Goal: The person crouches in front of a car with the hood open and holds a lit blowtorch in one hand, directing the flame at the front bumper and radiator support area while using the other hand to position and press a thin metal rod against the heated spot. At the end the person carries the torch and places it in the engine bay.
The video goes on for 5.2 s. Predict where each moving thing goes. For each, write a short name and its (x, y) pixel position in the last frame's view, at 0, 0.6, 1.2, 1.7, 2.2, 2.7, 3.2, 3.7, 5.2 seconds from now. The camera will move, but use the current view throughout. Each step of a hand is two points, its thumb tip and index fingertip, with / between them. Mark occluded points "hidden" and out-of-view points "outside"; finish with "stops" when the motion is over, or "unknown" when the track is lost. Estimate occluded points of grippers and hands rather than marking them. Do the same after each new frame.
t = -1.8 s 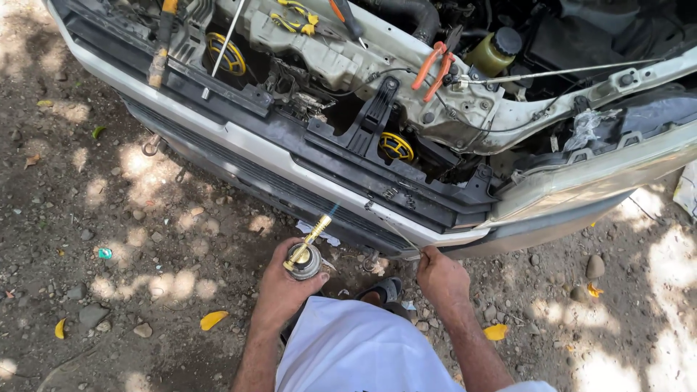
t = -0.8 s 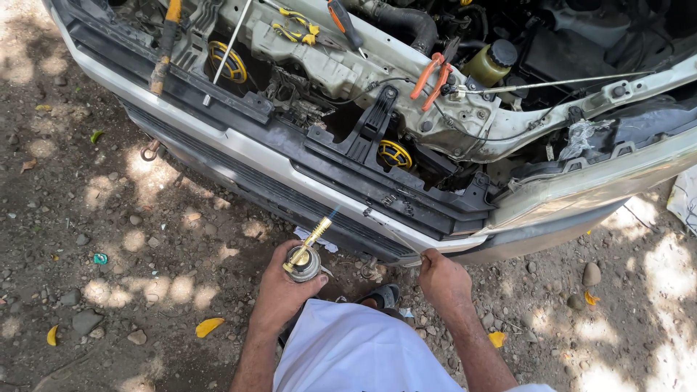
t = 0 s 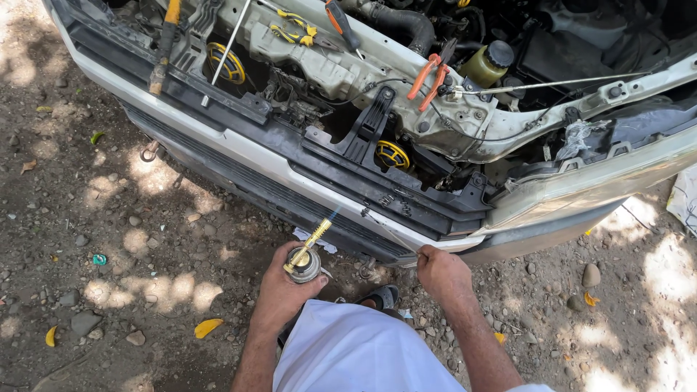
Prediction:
gas canister blowtorch with brass nozzle: (303, 262) (304, 263) (306, 266) (315, 277) (337, 295) (333, 294) (326, 295) (323, 293) (322, 288)
thin metal rod: (393, 233) (395, 231) (396, 229) (393, 227) (392, 225) (393, 225) (391, 221) (391, 219) (396, 228)
left hand: (325, 279)/(302, 245) (326, 279)/(304, 245) (327, 282)/(304, 247) (338, 292)/(311, 261) (364, 306)/(331, 279) (360, 305)/(326, 278) (353, 305)/(318, 278) (349, 302)/(317, 277) (346, 300)/(318, 270)
right hand: (422, 256)/(421, 254) (425, 252)/(426, 252) (430, 246)/(431, 248) (430, 244)/(416, 232) (430, 239)/(413, 231) (428, 240)/(418, 235) (428, 239)/(417, 231) (429, 236)/(414, 226) (436, 255)/(423, 239)

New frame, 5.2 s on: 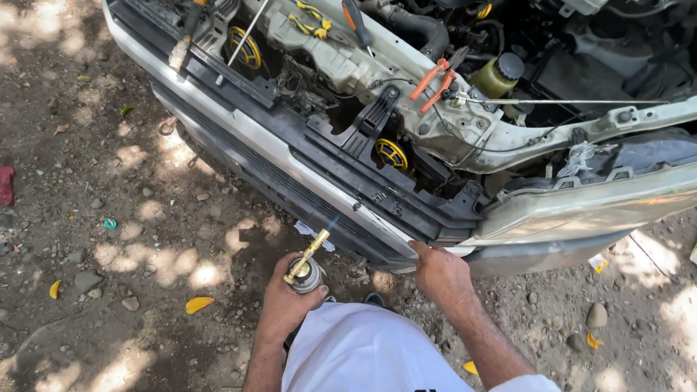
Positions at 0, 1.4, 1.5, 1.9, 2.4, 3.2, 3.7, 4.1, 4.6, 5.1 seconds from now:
gas canister blowtorch with brass nozzle: (303, 273) (294, 278) (281, 281) (197, 338) (120, 380) (204, 263) (279, 219) (298, 179) (297, 164) (287, 159)
thin metal rod: (387, 226) (394, 308) (382, 293) (297, 269) (213, 309) (363, 272) (389, 265) (367, 281) (344, 259) (397, 255)
left hand: (325, 289)/(303, 256) (309, 302)/(298, 262) (298, 305)/(286, 267) (223, 347)/(188, 323) (146, 383)/(124, 362) (215, 284)/(216, 247) (281, 239)/(291, 204) (287, 197)/(313, 175) (285, 179)/(315, 168) (277, 177)/(303, 162)
right hand: (423, 259)/(413, 242) (401, 331)/(404, 322) (393, 327)/(395, 320) (325, 293)/(318, 290) (242, 326)/(235, 323) (356, 308)/(360, 294) (383, 298)/(387, 293) (342, 305)/(346, 300) (310, 280)/(326, 278) (370, 277)/(387, 271)

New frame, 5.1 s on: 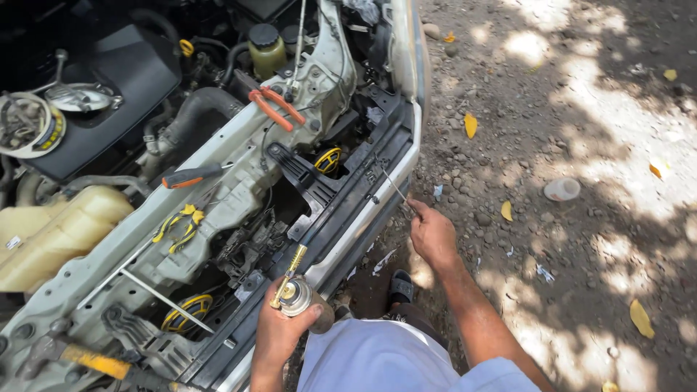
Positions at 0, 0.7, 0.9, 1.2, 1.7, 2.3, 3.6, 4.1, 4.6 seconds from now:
gas canister blowtorch with brass nozzle: (295, 297) (298, 292) (294, 294) (302, 298) (347, 279) (375, 216) (379, 239) (412, 300) outside
thin metal rod: (396, 188) (390, 231) (366, 227) (301, 278) (371, 262) (455, 208) (455, 191) (485, 238) (540, 288)
left hand: (318, 308)/(297, 279) (323, 301)/(296, 273) (326, 293)/(282, 282) (332, 300)/(289, 294) (369, 297)/(328, 263) (399, 226)/(361, 212) (405, 235)/(369, 234) (439, 297)/(405, 289) outside
right hand: (417, 215)/(410, 199) (408, 261)/(402, 261) (365, 269)/(370, 269) (318, 312)/(321, 301) (388, 289)/(384, 285) (471, 234)/(470, 238) (474, 207)/(471, 209) (503, 261)/(505, 268) (557, 325)/(559, 319)

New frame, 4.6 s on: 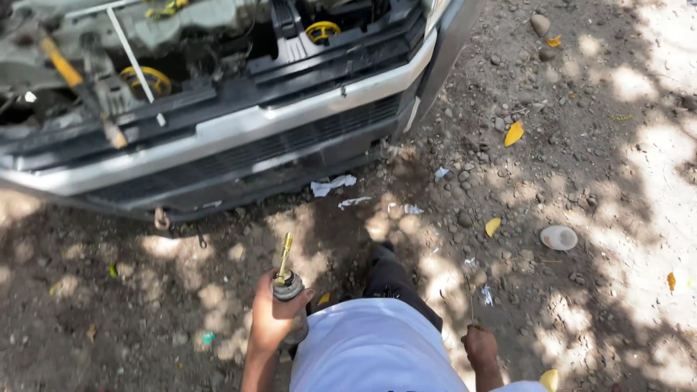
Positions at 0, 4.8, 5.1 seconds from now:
gas canister blowtorch with brass nozzle: (289, 292) outside outside
thin metal rod: (470, 299) (446, 332) (346, 290)
left hand: (310, 292)/(287, 273) outside outside/(234, 376)
right hand: (462, 337)/(468, 335) (459, 353)/(460, 362) (356, 332)/(363, 340)

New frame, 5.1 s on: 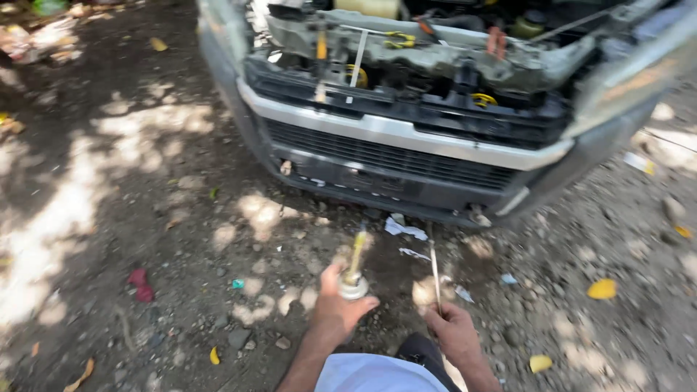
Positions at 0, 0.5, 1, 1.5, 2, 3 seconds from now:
gas canister blowtorch with brass nozzle: (352, 285) (386, 179) (400, 119) (393, 85) (381, 89) outside
thin metal rod: (435, 272) (381, 171) (416, 105) (421, 41) (417, 63) outside
left hand: (372, 302)/(342, 266) (394, 195)/(369, 167) (409, 130)/(383, 98) (389, 91)/(387, 81) (382, 89)/(381, 76) (482, 83)/(475, 78)
right hand: (426, 310)/(428, 320) (389, 191)/(397, 193) (409, 116)/(414, 121) (414, 75)/(415, 75) (403, 81)/(404, 84) outside

